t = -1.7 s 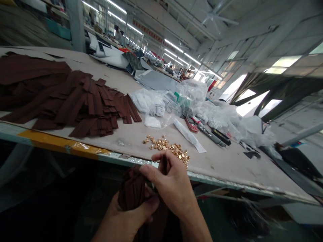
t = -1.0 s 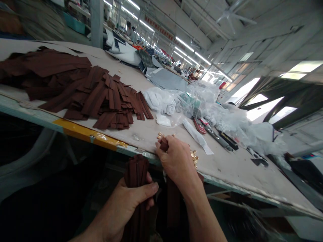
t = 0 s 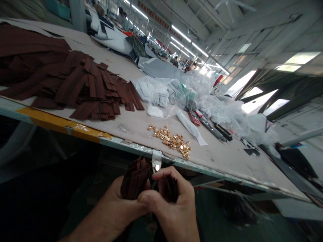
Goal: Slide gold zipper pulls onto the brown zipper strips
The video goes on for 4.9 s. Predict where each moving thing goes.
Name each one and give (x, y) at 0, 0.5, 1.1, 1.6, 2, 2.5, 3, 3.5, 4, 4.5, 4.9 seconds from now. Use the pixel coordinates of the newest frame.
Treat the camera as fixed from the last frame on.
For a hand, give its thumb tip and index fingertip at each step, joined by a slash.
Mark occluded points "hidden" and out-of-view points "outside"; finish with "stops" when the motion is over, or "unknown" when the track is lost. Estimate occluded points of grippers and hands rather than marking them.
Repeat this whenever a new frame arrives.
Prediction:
thick bundle of brown zipper strips: (135, 180) (129, 180) (128, 182) (128, 179) (132, 174) (136, 169) (136, 168) (137, 166) (133, 167) (134, 168) (138, 176)
thin bundle of brown zipper strips: (169, 189) (180, 189) (169, 216) (175, 190) (177, 178) (175, 174) (175, 173) (175, 172) (175, 170) (170, 187) (164, 155)
left hand: (160, 198)/(153, 189) (154, 180)/(146, 180) (152, 180)/(145, 191) (149, 177)/(142, 195) unknown
right hand: (140, 190)/(152, 184) (162, 183)/(160, 183) (158, 197)/(152, 196) (162, 182)/(157, 189) (163, 174)/(164, 183) (161, 171)/(162, 181) (161, 172)/(162, 181) (161, 170)/(161, 180) (162, 163)/(164, 175) (164, 138)/(168, 147) (149, 148)/(155, 152)

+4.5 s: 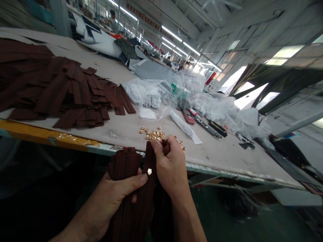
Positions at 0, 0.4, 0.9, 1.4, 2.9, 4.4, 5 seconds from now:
thick bundle of brown zipper strips: (124, 175) (130, 183) (114, 177) (113, 178) (131, 189) (127, 191) (117, 190)
thin bundle of brown zipper strips: (161, 192) (155, 159) (153, 176) (154, 178) (160, 203) (178, 198) (164, 223)
left hand: (149, 173)/(142, 176) (149, 188)/(144, 189) (138, 178)/(133, 186) (138, 176)/(132, 188) (157, 209)/(151, 203) (150, 193)/(147, 183) (143, 189)/(139, 194)
right hand: (155, 141)/(159, 150) (139, 153)/(146, 156) (137, 132)/(142, 134) (148, 141)/(145, 142) (147, 193)/(143, 185) (159, 189)/(155, 191) (150, 208)/(143, 208)

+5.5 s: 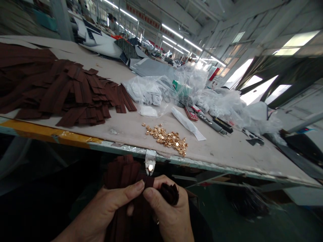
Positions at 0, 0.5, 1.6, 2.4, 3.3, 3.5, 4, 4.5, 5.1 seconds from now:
thick bundle of brown zipper strips: (123, 182) (125, 170) hidden (128, 167) (118, 176) (121, 176) (122, 179) (120, 177) (128, 186)
thin bundle of brown zipper strips: (169, 194) (171, 178) (171, 173) (160, 176) (160, 181) (170, 168) (166, 195) (161, 196) (169, 192)
gold zipper pull: hidden hidden hidden hidden hidden (151, 174) (146, 178) (145, 175) (148, 171)
left hand: (147, 184)/(143, 200) (146, 176)/(137, 195) unknown
right hand: (147, 189)/(150, 198) (154, 173)/(158, 186) (155, 166)/(155, 178) (149, 145)/(147, 149) (147, 138)/(149, 142) (152, 163)/(154, 158) (152, 184)/(144, 178) (152, 182)/(143, 170) (146, 188)/(147, 175)

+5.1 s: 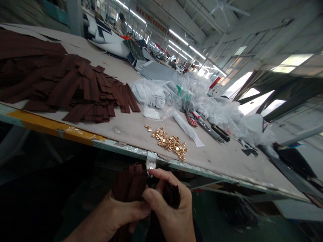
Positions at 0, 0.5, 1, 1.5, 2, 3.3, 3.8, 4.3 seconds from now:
thick bundle of brown zipper strips: (129, 187) (127, 183) (122, 182) (125, 179) (129, 170) (128, 166) (130, 166) (123, 174)
thin bundle of brown zipper strips: (170, 195) (179, 196) (168, 209) (170, 198) (171, 181) (167, 171) (164, 188) (159, 183)
left hand: (154, 202)/(150, 200) (150, 191)/(146, 187) (147, 185)/(143, 192) (148, 185)/(140, 201) (151, 180)/(141, 196) (148, 164)/(138, 188) (154, 169)/(150, 169) (145, 174)/(142, 180)
right hand: (148, 190)/(149, 177) (159, 186)/(155, 189) (153, 195)/(148, 197) (151, 191)/(152, 194) (157, 177)/(159, 188) (157, 160)/(157, 173) (157, 145)/(157, 154) (153, 137)/(154, 142)

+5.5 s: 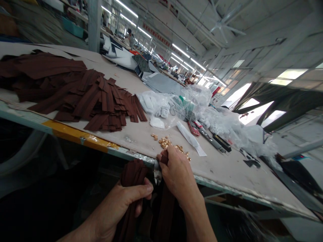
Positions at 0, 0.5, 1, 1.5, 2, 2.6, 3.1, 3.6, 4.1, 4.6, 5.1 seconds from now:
thick bundle of brown zipper strips: (133, 180) (133, 182) (135, 190) (139, 194) (137, 188) (136, 184) (138, 179) (139, 176) (141, 173) stops
thin bundle of brown zipper strips: (165, 198) (168, 194) (175, 184) (175, 198) (182, 197) (176, 222) (181, 194) (178, 190) (177, 188) (179, 186) (174, 162)
left hand: (152, 186)/(150, 190) (152, 192)/(146, 203) (154, 204)/(153, 204) (160, 218)/(159, 210) (160, 196)/(153, 196) (156, 190)/(150, 197) (154, 185)/(145, 207) unknown
right hand: (164, 158)/(163, 158) (156, 186)/(156, 189) (157, 179)/(158, 180) (151, 203)/(158, 196) (163, 194)/(163, 198) (162, 206)/(160, 205) (168, 186)/(163, 198) (165, 183)/(166, 195) (164, 180)/(164, 191) (166, 176)/(163, 186) (169, 154)/(169, 161)

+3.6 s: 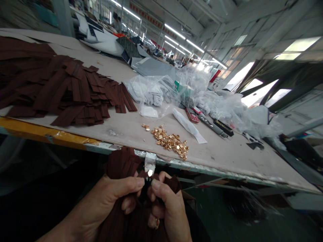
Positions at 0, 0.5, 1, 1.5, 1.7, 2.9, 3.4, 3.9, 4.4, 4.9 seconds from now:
thick bundle of brown zipper strips: (123, 174) (125, 170) (125, 169) (127, 168) (129, 168) hidden (122, 181) (120, 178) (124, 176) (124, 179)
thin bundle of brown zipper strips: (172, 184) (170, 182) (173, 180) (167, 154) (168, 153) (153, 177) (163, 201) (161, 188) (166, 197) (164, 201)
gold zipper pull: hidden hidden hidden hidden hidden hidden (144, 182) (146, 174) stops
right hand: (156, 179)/(159, 191) (154, 176)/(157, 187) (157, 171)/(156, 181) (160, 145)/(161, 153) (158, 143)/(158, 152) (144, 143)/(145, 144) (150, 188)/(143, 184) (152, 177)/(148, 170) (152, 183)/(145, 177) (152, 184)/(146, 175)

